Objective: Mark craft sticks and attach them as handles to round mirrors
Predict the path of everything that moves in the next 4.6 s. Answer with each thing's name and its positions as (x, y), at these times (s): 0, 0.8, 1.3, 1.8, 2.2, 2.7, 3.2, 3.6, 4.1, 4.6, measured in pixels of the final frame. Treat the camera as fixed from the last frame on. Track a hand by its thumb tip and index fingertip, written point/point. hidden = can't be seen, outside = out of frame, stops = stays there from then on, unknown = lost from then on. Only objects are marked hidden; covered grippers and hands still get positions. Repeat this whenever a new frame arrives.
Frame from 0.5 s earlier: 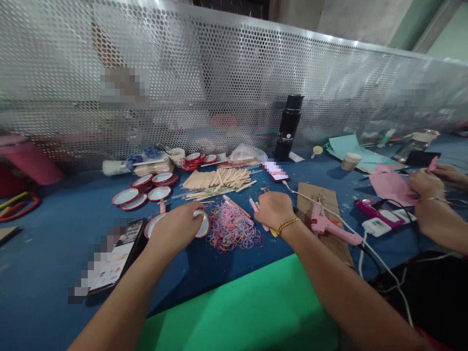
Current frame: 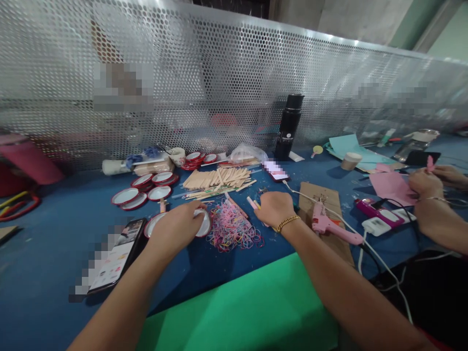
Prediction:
round red-rimmed mirror: (200, 222) (199, 222) (197, 221) (198, 222) (199, 221) (206, 208) (206, 214) (206, 214) (205, 213) (204, 217)
yellow marker: (259, 208) (272, 225) stops
left hand: (199, 213)/(205, 211) (199, 212)/(204, 211) (198, 212)/(202, 210) (199, 212)/(202, 211) (198, 212)/(203, 208) (207, 199)/(207, 195) (205, 207)/(209, 204) (204, 207)/(208, 203) (203, 204)/(207, 199) (201, 209)/(207, 207)
right hand: (256, 209)/(262, 207) (264, 196)/(262, 198) (248, 201)/(246, 204) (244, 209)/(242, 206) (243, 210)/(243, 213) (233, 213)/(239, 215) (237, 210)/(241, 213) (238, 204)/(246, 208) (231, 199)/(229, 195) (231, 200)/(235, 200)

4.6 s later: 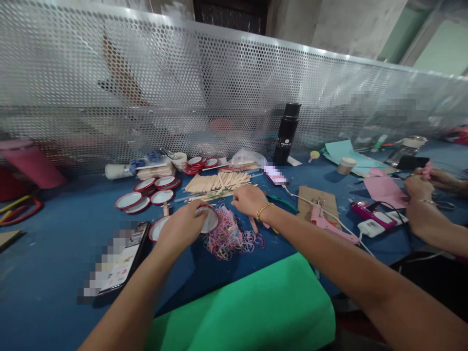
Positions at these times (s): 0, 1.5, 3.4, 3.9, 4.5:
round red-rimmed mirror: (207, 219) (209, 225) hidden (203, 204) (193, 216)
right hand: (233, 203)/(236, 203) (244, 228)/(241, 217) (236, 214)/(234, 206) (210, 200)/(205, 196) (203, 204)/(201, 208)

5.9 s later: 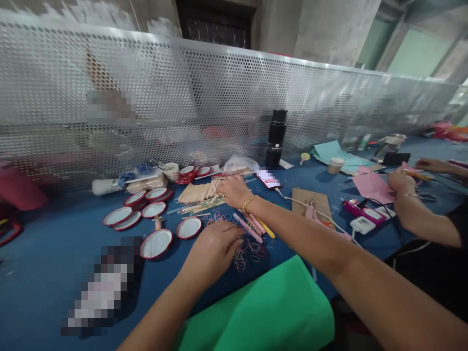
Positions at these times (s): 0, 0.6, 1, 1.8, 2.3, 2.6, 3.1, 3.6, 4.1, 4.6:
pink marker: (247, 228) (247, 228) (247, 228) (247, 228) (246, 226) (241, 221) (224, 227) (221, 229) (219, 229) (206, 214)
wooden craft stick: hidden (229, 197) (217, 209) (215, 212) (212, 212) (215, 213) (209, 212) (210, 213) (209, 212) (189, 207)
left hand: (240, 239)/(247, 238) (225, 218)/(220, 201) (226, 214)/(222, 215) (223, 217)/(223, 219) (223, 218)/(223, 218) (230, 218)/(227, 217) (227, 215)/(217, 225) (228, 219)/(216, 226) (225, 217)/(216, 227) (210, 206)/(202, 210)
right hand: (223, 197)/(218, 194) (220, 185)/(221, 189) (235, 196)/(230, 195) (259, 228)/(262, 232) (253, 232)/(253, 231) (248, 230)/(251, 234) (253, 250)/(240, 215) (245, 235)/(247, 235) (225, 233)/(214, 220) (225, 253)/(229, 249)

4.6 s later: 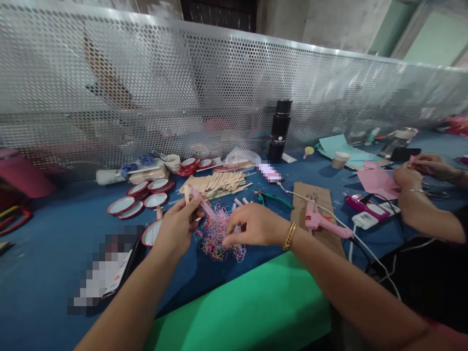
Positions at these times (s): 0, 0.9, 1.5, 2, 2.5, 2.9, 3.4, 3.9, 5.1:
pink marker: (204, 205) (249, 198) (249, 197) (250, 207) stops
wooden craft stick: (187, 197) (229, 219) stops
left hand: (208, 197)/(201, 201) (240, 214)/(239, 229) (240, 214)/(238, 229) (242, 215)/(236, 229) stops
right hand: (223, 243)/(227, 239) (232, 204)/(238, 194) (249, 192)/(236, 191) (242, 205)/(241, 211) stops

